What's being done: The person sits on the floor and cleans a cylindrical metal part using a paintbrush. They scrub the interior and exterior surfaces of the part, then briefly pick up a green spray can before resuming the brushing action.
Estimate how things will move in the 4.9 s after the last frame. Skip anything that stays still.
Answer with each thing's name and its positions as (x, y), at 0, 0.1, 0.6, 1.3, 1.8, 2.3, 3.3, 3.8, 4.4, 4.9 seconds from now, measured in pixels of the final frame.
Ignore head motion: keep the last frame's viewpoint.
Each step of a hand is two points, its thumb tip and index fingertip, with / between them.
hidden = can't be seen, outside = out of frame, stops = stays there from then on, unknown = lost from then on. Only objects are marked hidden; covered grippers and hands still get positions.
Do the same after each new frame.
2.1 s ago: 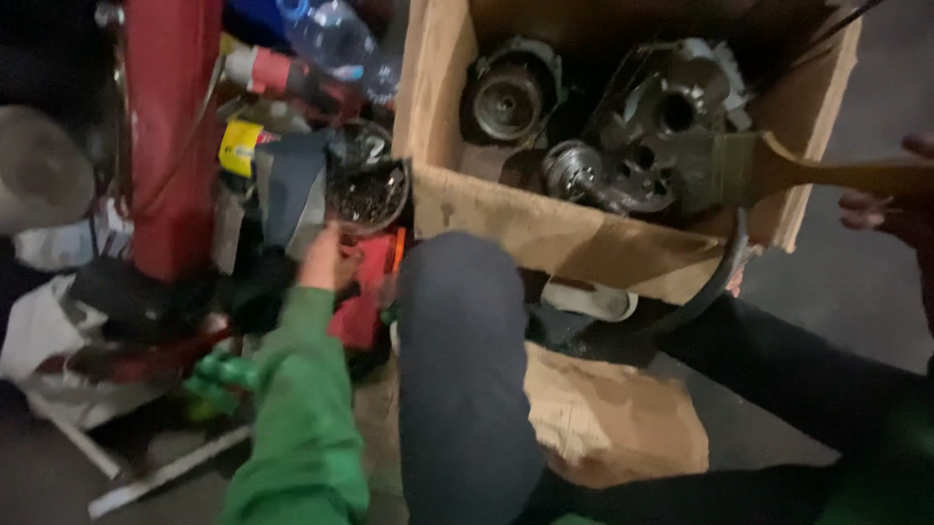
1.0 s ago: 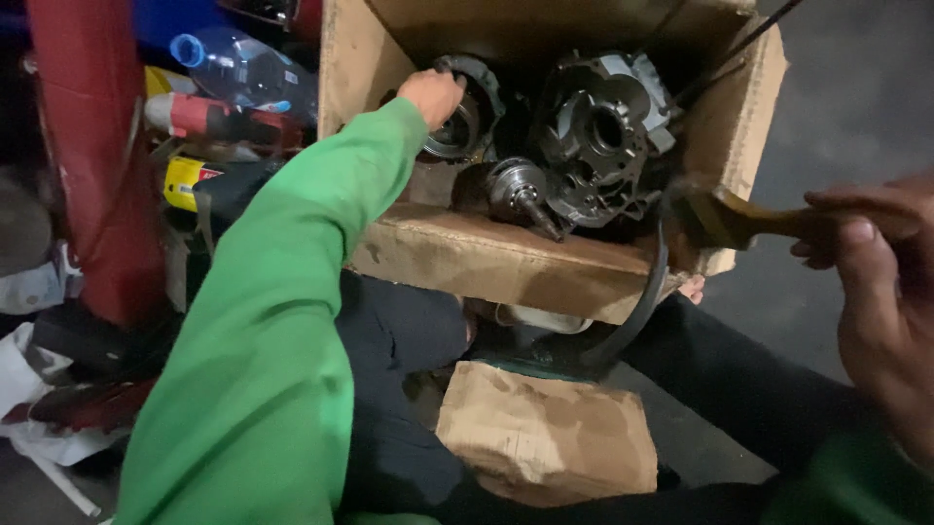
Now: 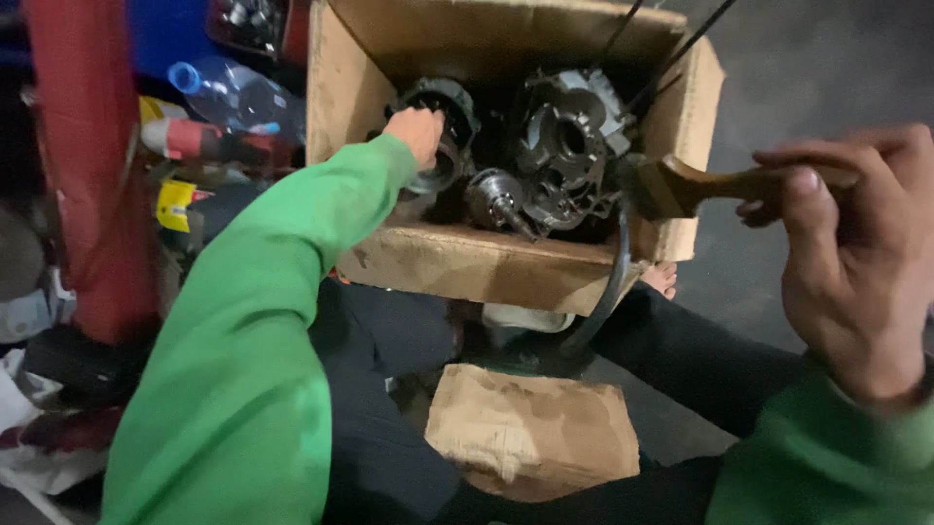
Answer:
cylindrical metal flywheel rotor: (432, 157) (439, 161) (499, 262) outside outside outside outside outside stops
wooden-handled paintbrush: (722, 185) (756, 184) (643, 302) outside outside outside outside outside outside outside
left hand: (431, 155)/(433, 124) (429, 147)/(422, 129) (452, 264)/(430, 245) outside outside outside outside/(543, 508) outside outside outside/(544, 516)
right hand: (802, 173)/(782, 149) (848, 174)/(817, 149) (736, 308)/(693, 277) outside outside outside outside outside outside outside

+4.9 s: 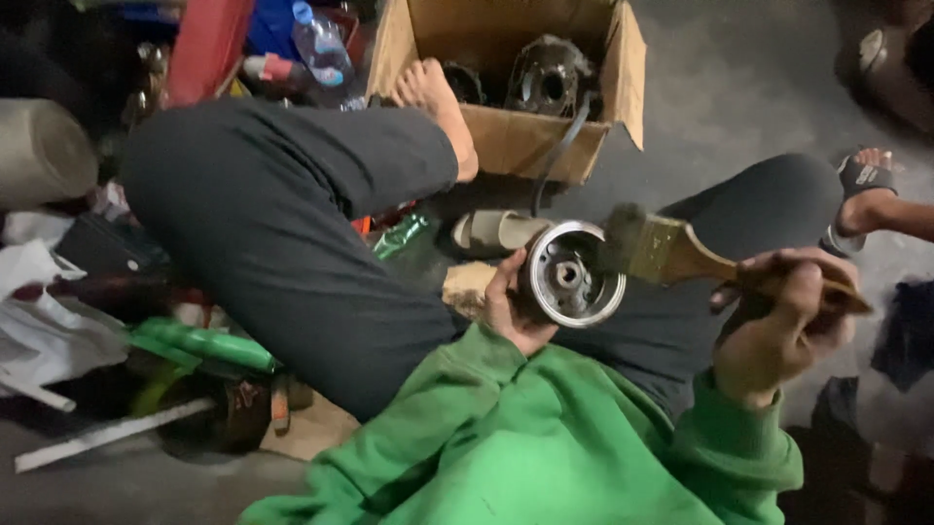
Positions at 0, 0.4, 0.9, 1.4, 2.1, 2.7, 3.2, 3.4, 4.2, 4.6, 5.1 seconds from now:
cylindrical metal flywheel rotor: (575, 274) (570, 271) (557, 273) (558, 270) (558, 272) (542, 269) (525, 256) (495, 235) (519, 246) (531, 250) (540, 243)
wooden-handled paintbrush: (722, 267) (709, 278) (669, 259) (718, 255) (734, 266) (706, 294) (702, 281) (645, 264) (683, 247) (703, 234) (609, 253)
left hand: (521, 249)/(549, 234) (517, 245)/(547, 236) (527, 273)/(522, 241) (505, 241)/(543, 234) (505, 238)/(536, 233) (510, 235)/(544, 227) (508, 225)/(544, 218) (502, 217)/(538, 212) (486, 221)/(516, 212) (484, 224)/(513, 212) (505, 241)/(527, 221)
right hand: (792, 270)/(762, 264) (779, 278)/(754, 270) (712, 270)/(704, 260) (772, 250)/(756, 246) (801, 236)/(802, 264) (758, 275)/(736, 291) (747, 273)/(707, 276) (694, 277)/(662, 266) (710, 255)/(684, 252) (732, 254)/(707, 242) (649, 264)/(636, 258)

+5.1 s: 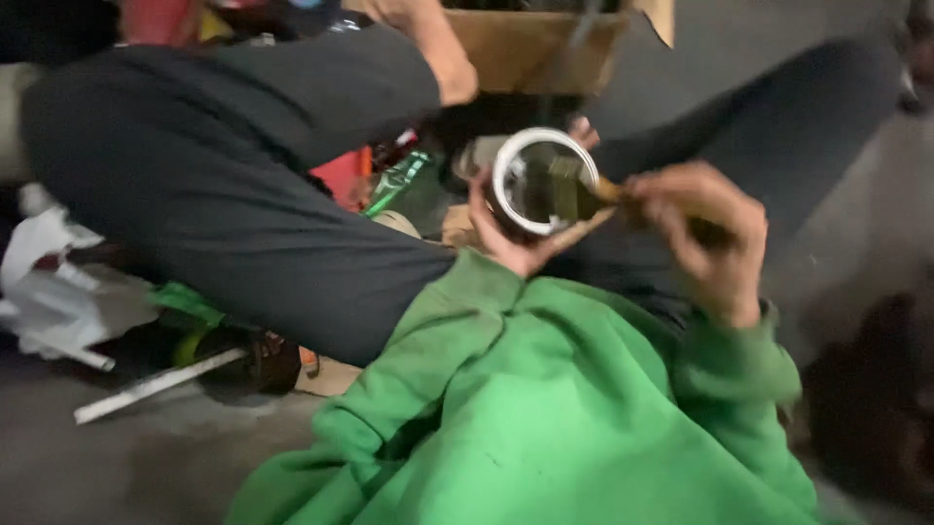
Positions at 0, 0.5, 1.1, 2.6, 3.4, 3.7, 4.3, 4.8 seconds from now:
cylindrical metal flywheel rotor: (543, 182) (555, 201) (561, 210) (548, 200) (545, 195) (541, 198) (538, 185) (547, 203)
wooden-handled paintbrush: (613, 193) (714, 184) (635, 181) (702, 225) (706, 240) (706, 219) (691, 226) (696, 205)
left hand: (502, 183)/(529, 157) (500, 176)/(537, 152) (508, 174)/(530, 167) (496, 183)/(531, 169) (491, 187)/(532, 171) (489, 187)/(532, 172) (490, 174)/(559, 137) (494, 179)/(550, 154)
right hand: (660, 202)/(645, 197) (756, 192)/(722, 207) (694, 181)/(694, 182) (766, 216)/(724, 243) (777, 218)/(728, 246) (781, 213)/(732, 229) (779, 208)/(725, 243) (759, 214)/(722, 232)

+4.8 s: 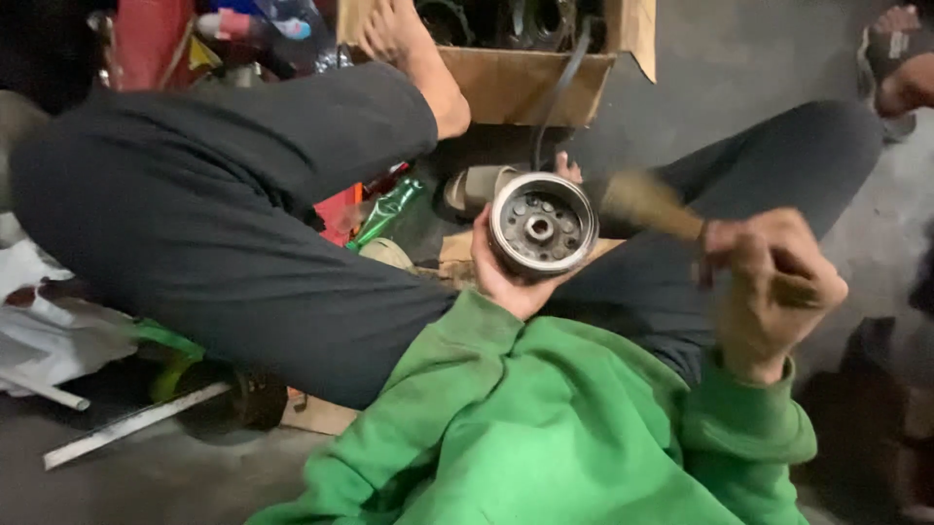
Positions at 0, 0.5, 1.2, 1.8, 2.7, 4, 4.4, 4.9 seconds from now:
cylindrical metal flywheel rotor: (543, 225) (545, 226) (550, 222) (548, 242) (561, 241) (598, 242) (606, 240) (568, 225)
wooden-handled paintbrush: (698, 229) (704, 264) (654, 203) (604, 254) (622, 264) (694, 225) (769, 242) (727, 224)
left hand: (489, 202)/(544, 176) (490, 205)/(552, 174) (493, 198)/(531, 185) (486, 213)/(549, 173) (507, 201)/(553, 159) (550, 205)/(562, 155) (554, 209)/(590, 185) (516, 203)/(550, 158)
right hand: (762, 239)/(723, 254) (787, 236)/(739, 266) (707, 233)/(676, 239) (667, 253)/(629, 231) (678, 285)/(662, 293) (731, 269)/(711, 231) (788, 287)/(773, 249) (778, 265)/(756, 235)

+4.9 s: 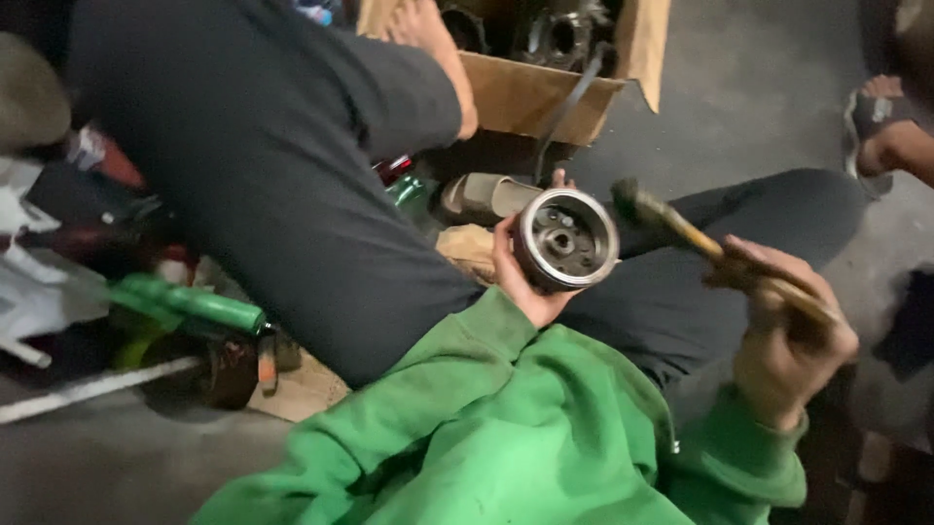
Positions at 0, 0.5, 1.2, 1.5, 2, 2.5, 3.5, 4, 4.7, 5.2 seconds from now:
wooden-handled paintbrush: (715, 251) (689, 258) (608, 271) (691, 268) (709, 277) (720, 290) (678, 293) (683, 278) (667, 278) (701, 257)
left hand: (518, 214)/(555, 176) (523, 215)/(552, 179) (524, 218)/(552, 179) (525, 217)/(550, 178) (519, 218)/(549, 180) (522, 215)/(544, 176) (510, 211)/(555, 173) (510, 212)/(560, 170) (522, 208)/(578, 164) (531, 212)/(586, 175)
right hand: (758, 293)/(740, 265) (727, 298)/(706, 274) (631, 325)/(615, 292) (720, 305)/(704, 279) (751, 308)/(729, 283) (776, 313)/(743, 294) (732, 322)/(722, 306) (716, 320)/(690, 297) (681, 285)/(667, 275) (739, 280)/(712, 268)

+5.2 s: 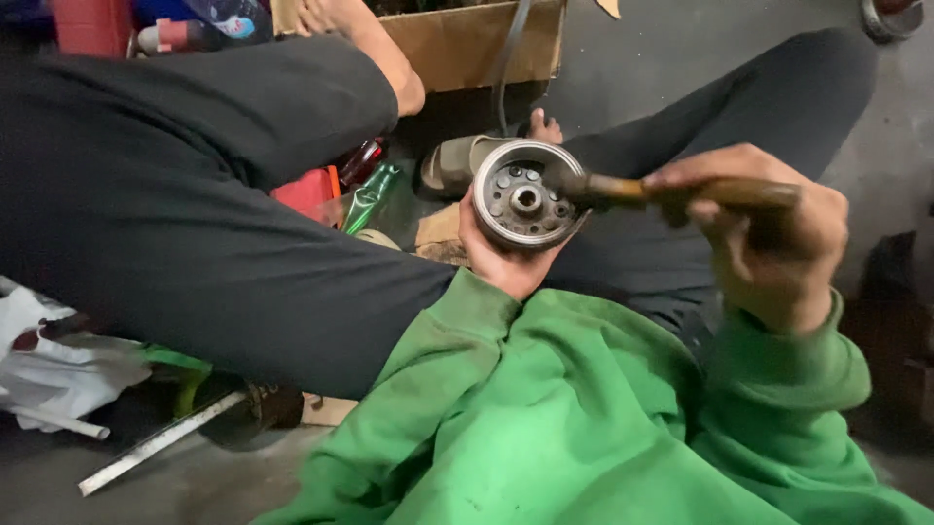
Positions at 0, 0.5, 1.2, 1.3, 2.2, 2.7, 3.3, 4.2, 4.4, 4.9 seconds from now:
wooden-handled paintbrush: (657, 191) (652, 166) (617, 195) (584, 226) (579, 156) (652, 47) (619, 150) (698, 175) (664, 195) (673, 201)
left hand: (475, 181)/(534, 119) (478, 180)/(531, 129) (483, 174)/(523, 119) (485, 174)/(520, 123) (485, 176)/(526, 132) (490, 177)/(526, 139) (484, 178)/(511, 118) (476, 178)/(517, 119) stops
right hand: (703, 209)/(674, 200) (649, 176)/(643, 172) (621, 167)/(627, 174) (609, 194)/(609, 205) (642, 77)/(610, 97) (673, 20)/(679, 20) (654, 146)/(641, 146) (749, 177)/(717, 171) (677, 206)/(665, 195) (703, 217)/(685, 206)

